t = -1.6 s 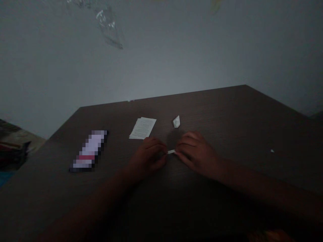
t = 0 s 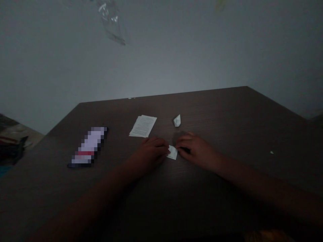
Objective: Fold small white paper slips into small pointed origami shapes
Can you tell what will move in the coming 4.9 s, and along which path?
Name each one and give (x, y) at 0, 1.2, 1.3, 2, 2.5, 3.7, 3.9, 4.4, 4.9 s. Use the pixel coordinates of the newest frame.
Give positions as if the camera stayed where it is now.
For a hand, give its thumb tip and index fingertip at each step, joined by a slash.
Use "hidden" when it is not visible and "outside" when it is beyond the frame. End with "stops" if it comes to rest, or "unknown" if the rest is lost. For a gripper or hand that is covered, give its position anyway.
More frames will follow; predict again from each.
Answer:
right hand: (178, 149)/(174, 152) (175, 155)/(166, 146) (174, 156)/(166, 146) (175, 156)/(169, 153) (176, 151)/(175, 154) (177, 151)/(179, 155) (176, 149)/(176, 152) (178, 146)/(180, 150) (178, 146)/(181, 151)

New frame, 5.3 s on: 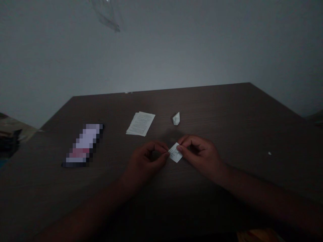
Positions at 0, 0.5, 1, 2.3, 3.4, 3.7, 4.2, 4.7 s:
small folded white paper slip: (176, 153) (176, 150) (175, 153) (174, 154) (171, 155) stops
right hand: (176, 147)/(181, 153) (175, 145)/(183, 150) (175, 147)/(183, 151) (174, 150)/(182, 152) (174, 150)/(176, 149) (174, 150)/(176, 151) (174, 155)/(165, 153) (175, 155)/(165, 152)

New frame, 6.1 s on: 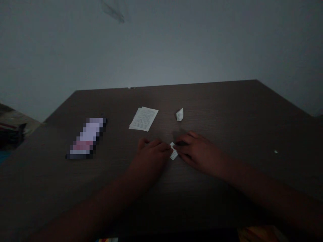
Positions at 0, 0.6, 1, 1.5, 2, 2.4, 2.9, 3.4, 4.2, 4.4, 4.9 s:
right hand: (180, 153)/(173, 152) (179, 153)/(174, 153) (179, 154)/(175, 155) (181, 151)/(175, 151) (177, 144)/(174, 144) (174, 148)/(174, 145) (172, 150)/(175, 144) (173, 153)/(175, 144) (177, 159)/(176, 146) (177, 165)/(176, 147) (175, 149)/(178, 145)

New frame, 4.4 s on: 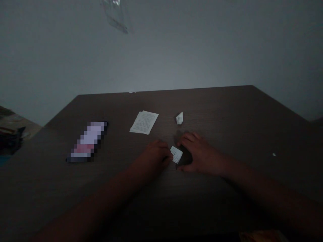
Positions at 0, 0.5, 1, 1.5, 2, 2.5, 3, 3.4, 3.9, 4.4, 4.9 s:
small folded white paper slip: (176, 155) (176, 154) (176, 154) (174, 153) (172, 153) (170, 153) (171, 154) (168, 155) (169, 156) (171, 154) (172, 155)
left hand: (169, 158)/(171, 161) (168, 157)/(172, 162) (167, 162)/(172, 163) (170, 164)/(173, 163) (166, 155)/(174, 157) (160, 154)/(169, 154) (163, 164)/(169, 159) (156, 161)/(158, 163) (170, 166)/(170, 157) (168, 152)/(169, 156) (165, 151)/(170, 148)
right hand: (178, 168)/(176, 150) (175, 152)/(178, 148) (179, 160)/(179, 151) (178, 154)/(174, 150) (174, 155)/(173, 155) (175, 157)/(173, 155) (177, 159)/(174, 158) (178, 160)/(173, 159) (176, 158)/(172, 158) (173, 158)/(170, 158) (175, 151)/(173, 151)

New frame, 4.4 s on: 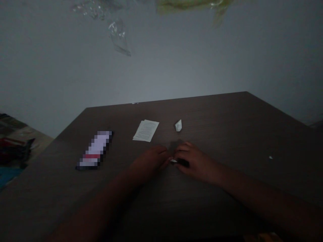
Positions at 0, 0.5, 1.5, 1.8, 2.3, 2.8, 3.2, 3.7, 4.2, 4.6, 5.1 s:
left hand: (170, 159)/(171, 162) (167, 158)/(171, 155) (168, 158)/(170, 162) (168, 159)/(169, 160) (166, 156)/(166, 159) (171, 167)/(173, 165) (172, 166)/(174, 164) (170, 165)/(173, 164) (166, 160)/(170, 159) stops
right hand: (175, 165)/(172, 164) (176, 157)/(174, 158) (179, 159)/(176, 162) (178, 156)/(176, 160) (176, 154)/(177, 158) (176, 156)/(180, 159) (176, 155)/(179, 157) (177, 162)/(177, 167) (177, 165)/(172, 166) stops

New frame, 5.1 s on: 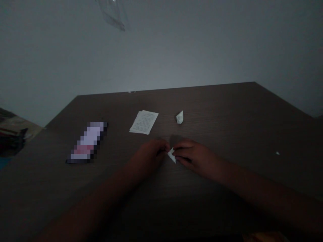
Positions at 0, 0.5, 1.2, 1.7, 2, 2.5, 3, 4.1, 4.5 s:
left hand: (163, 153)/(168, 154) (163, 154)/(169, 155) (164, 154)/(170, 152) (164, 154)/(172, 152) (165, 154)/(172, 151) (165, 154)/(171, 151) (166, 155)/(171, 152) (169, 156)/(172, 155) (170, 155)/(173, 156)
right hand: (176, 158)/(170, 161) (175, 161)/(168, 162) (179, 154)/(170, 157) (178, 155)/(172, 159) (174, 158)/(171, 157) (172, 157)/(171, 158) (173, 158)/(172, 159) (179, 151)/(174, 156) (180, 152)/(175, 156)

